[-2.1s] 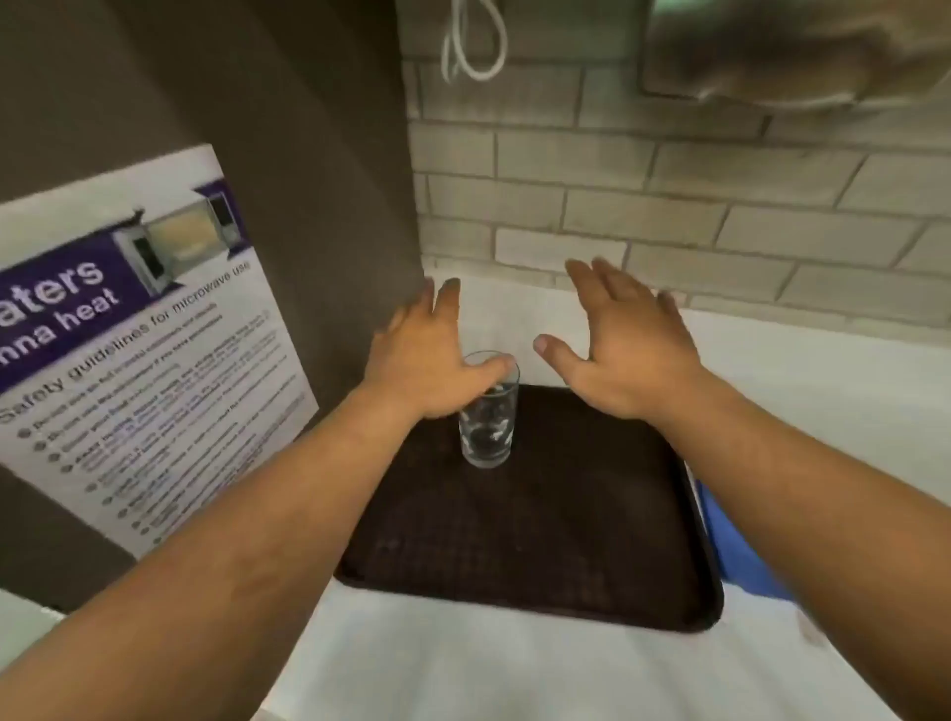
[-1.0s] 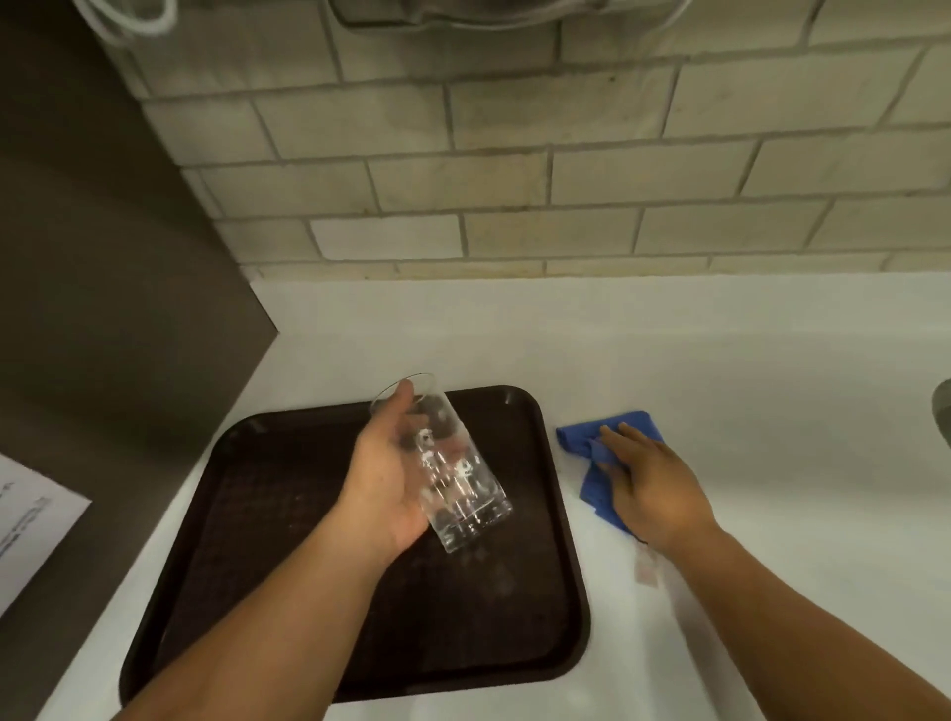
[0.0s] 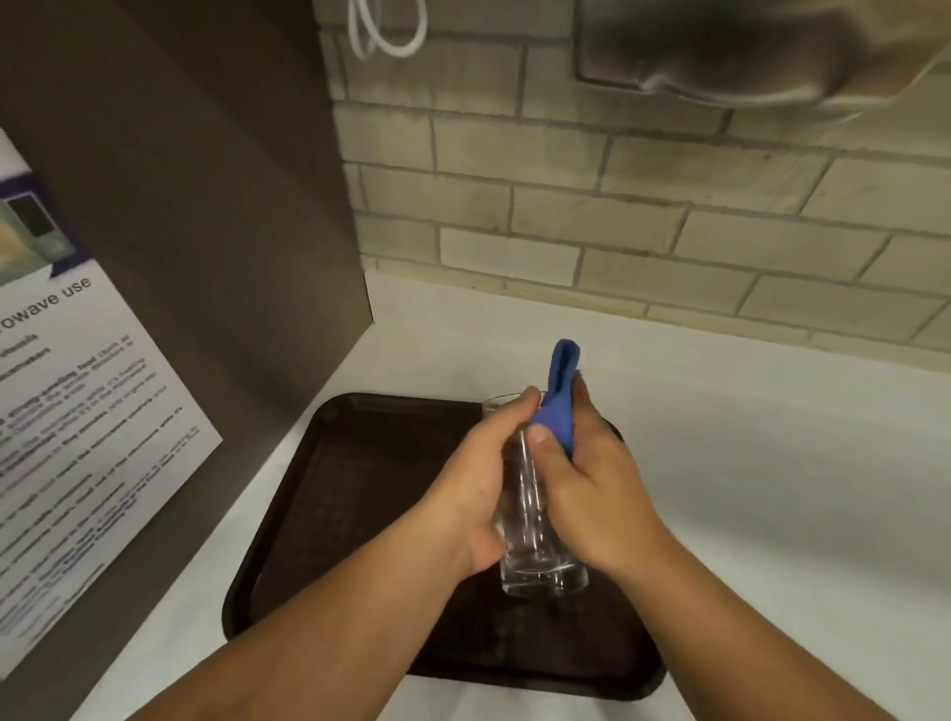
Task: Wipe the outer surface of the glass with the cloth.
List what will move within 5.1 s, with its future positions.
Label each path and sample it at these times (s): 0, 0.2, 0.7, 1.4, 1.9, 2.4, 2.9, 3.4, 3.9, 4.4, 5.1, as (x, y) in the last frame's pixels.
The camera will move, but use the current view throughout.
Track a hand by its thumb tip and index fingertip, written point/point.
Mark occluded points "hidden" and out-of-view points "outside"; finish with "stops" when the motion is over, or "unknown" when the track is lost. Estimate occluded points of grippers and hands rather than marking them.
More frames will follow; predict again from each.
clear drinking glass: (529, 498) (498, 458) (486, 452) (493, 432) (489, 440) (502, 438) (484, 432) (481, 423) (493, 420) (493, 408) (476, 405)
blue cloth: (557, 409) (540, 460) (518, 489) (539, 485) (509, 484) (533, 420) (506, 433) (499, 424) (521, 404) (519, 403) (498, 415)
left hand: (541, 391)/(569, 430) (506, 364)/(537, 416) (497, 354)/(528, 414) (489, 340)/(527, 387) (487, 349)/(526, 394) (464, 354)/(528, 392) (492, 349)/(535, 401) (495, 335)/(518, 386) (493, 332)/(524, 385) (463, 330)/(499, 370) (465, 320)/(500, 375)
right hand: (536, 427)/(525, 393) (507, 477)/(497, 421) (512, 480)/(489, 416) (524, 443)/(500, 420) (501, 467)/(483, 420) (530, 360)/(511, 384) (495, 409)/(487, 375) (503, 371)/(491, 373) (520, 354)/(503, 366) (516, 356)/(497, 345) (495, 377)/(481, 348)

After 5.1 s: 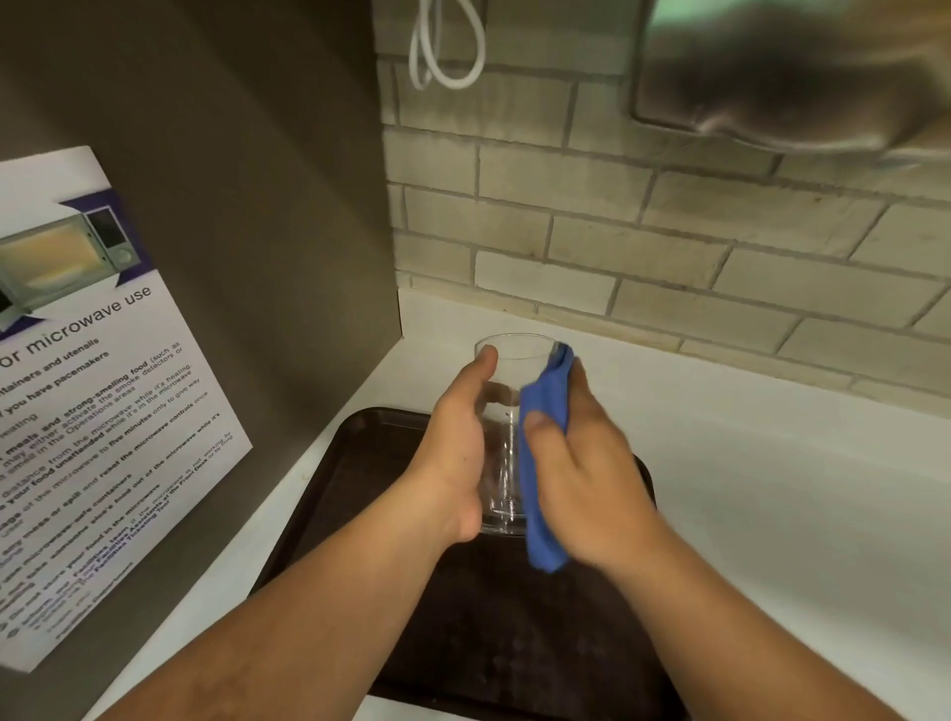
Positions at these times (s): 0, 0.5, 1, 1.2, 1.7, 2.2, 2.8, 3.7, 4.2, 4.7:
clear drinking glass: (508, 434) (517, 439) (523, 441) (507, 432) (520, 429) (500, 416) (520, 430) (506, 426) (522, 439) (514, 436)
blue cloth: (539, 453) (547, 422) (554, 426) (547, 438) (566, 445) (537, 481) (559, 416) (525, 478) (561, 433) (550, 422)
left hand: (502, 348)/(531, 404) (523, 356)/(549, 403) (526, 361)/(553, 408) (514, 350)/(556, 408) (509, 357)/(538, 407) (504, 355)/(527, 391) (513, 366)/(553, 406) (508, 364)/(539, 393) (506, 359)/(544, 411) (477, 357)/(523, 391)
right hand: (530, 409)/(517, 377) (545, 388)/(539, 362) (552, 363)/(539, 366) (537, 380)/(527, 412) (557, 397)/(534, 413) (533, 428)/(513, 432) (557, 353)/(533, 374) (519, 432)/(509, 405) (563, 382)/(539, 400) (552, 379)/(533, 388)

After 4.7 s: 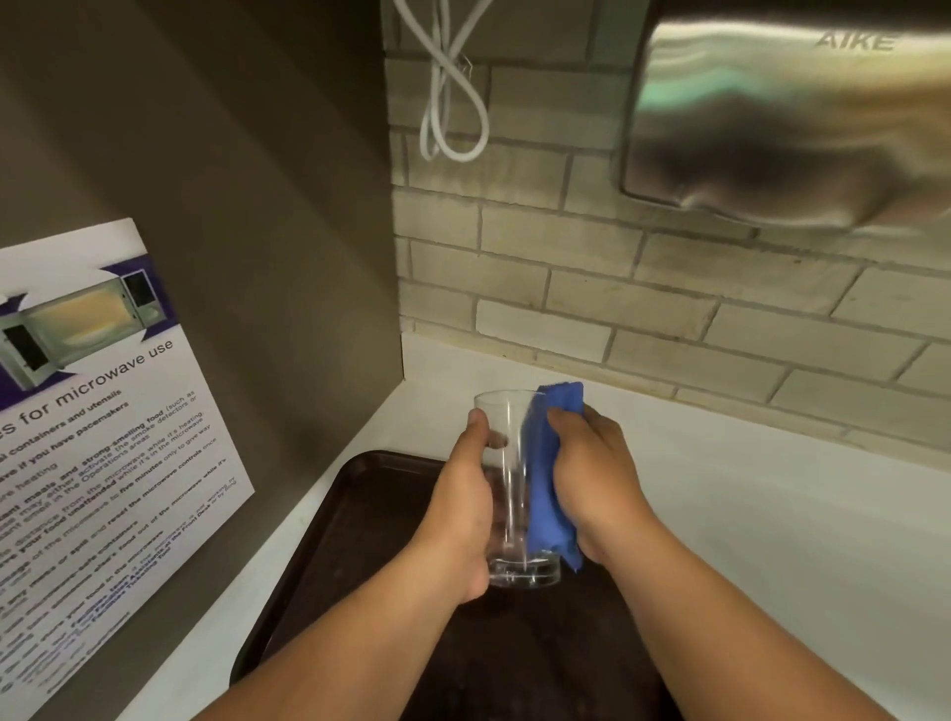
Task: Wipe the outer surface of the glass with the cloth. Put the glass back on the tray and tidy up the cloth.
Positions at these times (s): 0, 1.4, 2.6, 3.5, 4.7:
clear drinking glass: (514, 488) (510, 470) (471, 427) (437, 532) (437, 532)
blue cloth: (550, 473) (530, 494) (526, 528) (576, 419) (771, 675)
left hand: (479, 407)/(523, 441) (491, 424)/(539, 455) (489, 380)/(485, 398) (522, 409)/(521, 404) outside
right hand: (551, 430)/(533, 439) (515, 484)/(528, 441) (533, 438)/(489, 466) (609, 372)/(540, 387) outside

